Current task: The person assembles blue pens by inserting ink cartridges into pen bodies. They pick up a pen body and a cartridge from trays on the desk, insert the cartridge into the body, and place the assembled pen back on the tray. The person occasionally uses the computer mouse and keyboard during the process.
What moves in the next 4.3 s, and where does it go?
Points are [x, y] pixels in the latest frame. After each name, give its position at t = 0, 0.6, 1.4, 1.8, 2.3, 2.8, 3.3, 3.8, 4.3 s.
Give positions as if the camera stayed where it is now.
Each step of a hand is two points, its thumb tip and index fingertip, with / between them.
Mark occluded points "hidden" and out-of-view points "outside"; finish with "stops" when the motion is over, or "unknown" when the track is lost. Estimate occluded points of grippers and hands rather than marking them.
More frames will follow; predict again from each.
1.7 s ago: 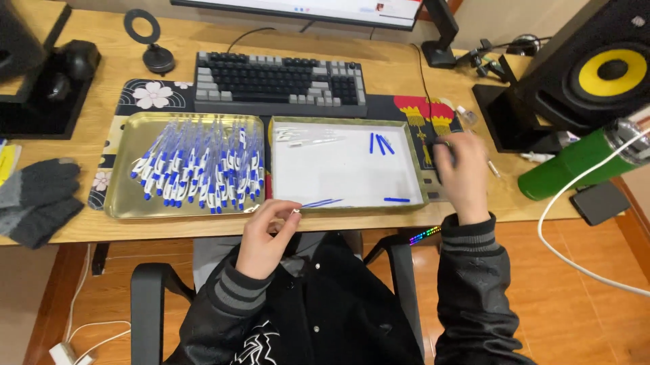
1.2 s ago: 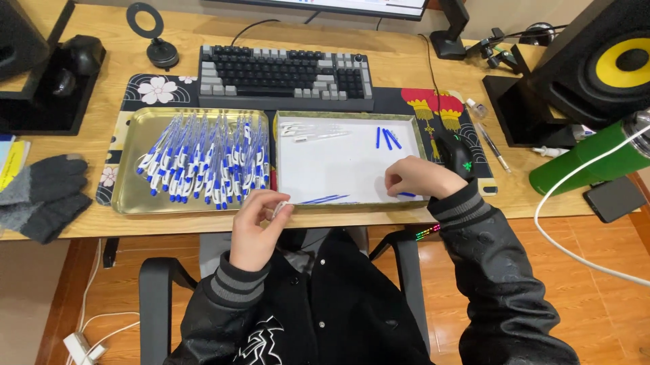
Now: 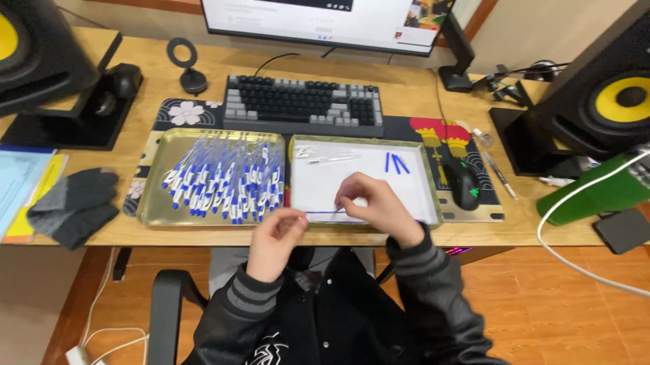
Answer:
clear pen body with white clip: [292, 223] [310, 232] [303, 235] [307, 235] [308, 242] [309, 238] [311, 238] [319, 238] [320, 236]
thin blue ink cartridge: [327, 212] [354, 215] hidden hidden hidden hidden hidden hidden hidden
blue pen plunger: [387, 162] [387, 162] [371, 170] [361, 175] [340, 224] [339, 228] [332, 231] [332, 230] hidden
left hand: [304, 219]/[303, 212] [323, 232]/[324, 225] [319, 230]/[322, 222] [318, 231]/[323, 219] [328, 237]/[329, 228] [325, 234]/[327, 226] [324, 232]/[326, 226] [325, 237]/[329, 225] [323, 237]/[327, 221]
right hand: [339, 202]/[337, 194] [346, 218]/[346, 213] [384, 165]/[384, 167] [360, 187]/[359, 174] [333, 232]/[335, 224] [329, 234]/[329, 225] [343, 229]/[341, 226] [338, 229]/[337, 226] [330, 236]/[324, 231]

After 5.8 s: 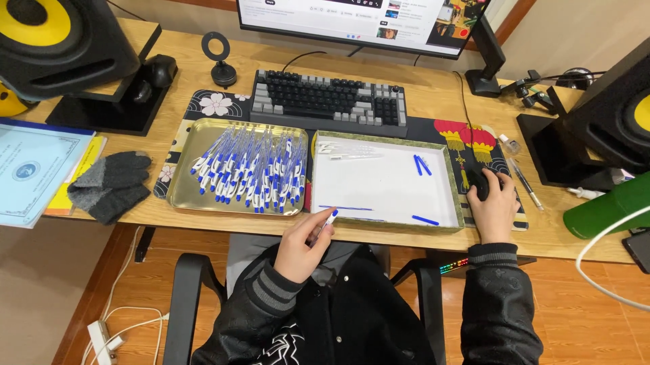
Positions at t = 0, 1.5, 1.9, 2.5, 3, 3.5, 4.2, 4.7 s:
black computer mouse: [480, 185] [485, 185] [485, 185] [484, 184] [482, 184] [487, 184] [497, 191] [497, 191]
clear pen body with white clip: [324, 225] [203, 136] [191, 119] [190, 137] [201, 122] [216, 142] stops
left hand: [330, 228]/[334, 210] [207, 138]/[207, 124] [191, 114]/[193, 104] [180, 144]/[180, 131] [193, 120]/[200, 113] [227, 162]/[213, 146] [332, 228]/[341, 211] [335, 227]/[344, 217]
right hand: [473, 188]/[484, 171] [480, 192]/[494, 176] [479, 191]/[493, 176] [479, 191]/[493, 175] [478, 190]/[492, 176] [480, 192]/[494, 177] [458, 185]/[457, 185] [415, 175]/[417, 173]

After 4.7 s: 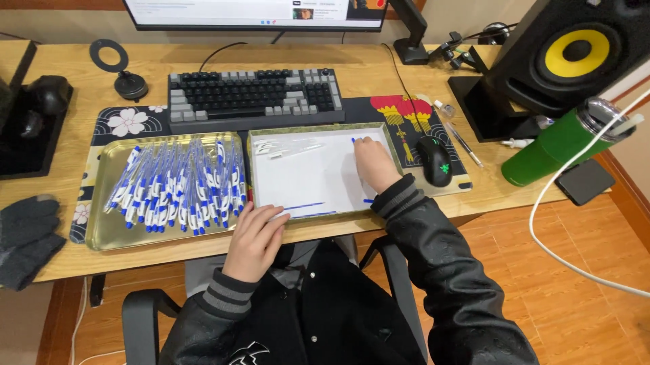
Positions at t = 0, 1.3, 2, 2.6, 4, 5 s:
blue pen plunger: [354, 143] [269, 218] [261, 214] hidden [274, 218] [274, 218]
thin blue ink cartridge: [302, 206] [290, 208] [291, 186] [305, 185] [294, 185] [281, 216]
clear pen body with white clip: [282, 149] [282, 149] [282, 149] [282, 149] [288, 129] [234, 191]
left hand: [282, 229]/[290, 216] [273, 222]/[275, 205] [260, 220]/[266, 201] [288, 205]/[289, 194] [291, 168]/[277, 158] [240, 193]/[245, 191]
right hand: [360, 155]/[361, 153] [294, 212]/[293, 206] [303, 200]/[307, 197] [322, 185]/[316, 185] [311, 145]/[307, 142] [365, 136]/[358, 135]

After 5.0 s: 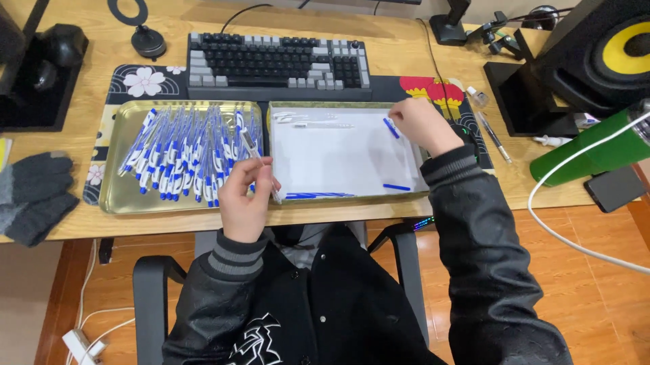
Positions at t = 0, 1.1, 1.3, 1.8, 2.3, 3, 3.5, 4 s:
thin blue ink cartridge: [325, 194] [325, 194] [325, 194] [325, 194] [325, 194] [298, 185] [295, 190] [312, 163]
clear pen body with white clip: [259, 165] [276, 179] [288, 191] [288, 191] [273, 187] [277, 187] [277, 185] [275, 190]
left hand: [264, 168]/[270, 167] [283, 187]/[281, 164] [295, 191]/[297, 176] [294, 195]/[296, 180] [279, 190]/[277, 174] [281, 189]/[279, 174] stops
right hand: [395, 119]/[388, 117] [371, 135]/[364, 122] [335, 169]/[334, 160] [321, 179]/[317, 172] [306, 180]/[300, 177] [304, 188]/[305, 185] [306, 188]/[304, 185] [307, 159]/[312, 150]

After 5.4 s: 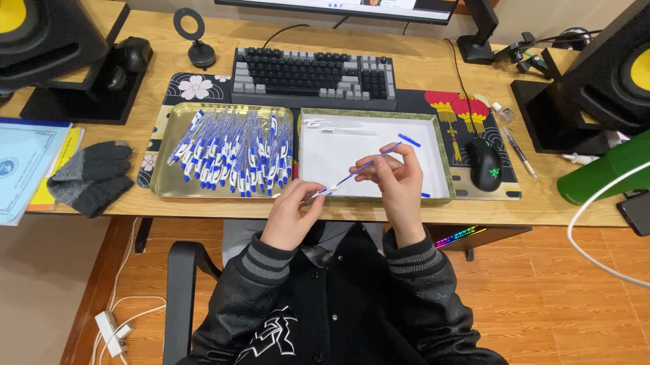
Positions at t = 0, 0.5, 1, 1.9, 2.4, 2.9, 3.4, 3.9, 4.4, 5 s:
blue pen plunger: [409, 140] [407, 138] [408, 134] [407, 123] [330, 174] [353, 144] [352, 183] [351, 185] [348, 188] [354, 189]
clear pen body with white clip: [317, 196] [313, 192] [314, 191] [314, 191] [307, 186] [302, 185] [317, 192] [323, 195] [328, 195] [333, 196]
left hand: [323, 198]/[325, 189] [319, 194]/[321, 187] [320, 194]/[321, 186] [319, 194]/[320, 187] [309, 189]/[309, 184] [307, 187]/[308, 178] [319, 193]/[324, 185] [323, 198]/[329, 188] stops
right hand: [377, 159]/[382, 149] [412, 133]/[407, 134] [411, 144]/[415, 139] [407, 135]/[413, 133] [328, 192]/[327, 190] [352, 150]/[347, 152] [360, 185]/[354, 177] [360, 186]/[354, 180] [356, 189]/[349, 185] [354, 195]/[350, 171]

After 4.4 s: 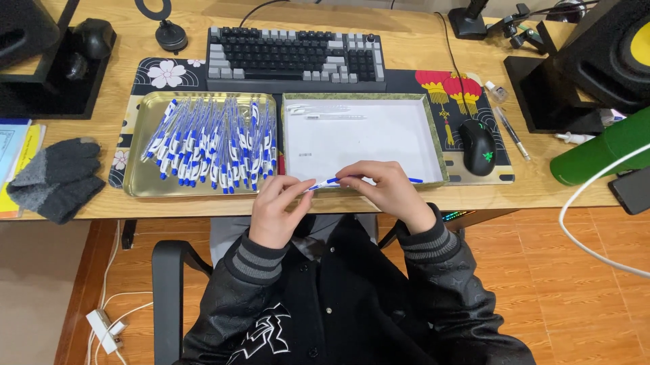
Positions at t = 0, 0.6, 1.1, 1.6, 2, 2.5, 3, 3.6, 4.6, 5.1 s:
black computer mouse: [477, 147] [477, 147] [477, 147] [477, 147] [477, 147] [477, 147] [478, 136] [492, 138] [488, 133] [490, 140]
clear pen body with white clip: [313, 188] [318, 188] [317, 191] [318, 177] [315, 180] [317, 182] [303, 178] [304, 180] [307, 181] [326, 201]
left hand: [308, 191]/[315, 181] [310, 194]/[315, 182] [312, 194]/[319, 183] [305, 188]/[310, 175] [304, 188]/[309, 174] [306, 190]/[309, 178] [295, 187]/[294, 176] [297, 187]/[297, 172] [300, 187]/[298, 175] [329, 204]/[330, 192]
right hand: [343, 180]/[334, 176] [340, 187]/[334, 161] [339, 185]/[334, 182] [346, 187]/[335, 172] [344, 193]/[329, 178] [347, 193]/[333, 175] [482, 130]/[473, 126] [481, 142]/[498, 125] [488, 128]/[518, 116] [330, 194]/[339, 144]

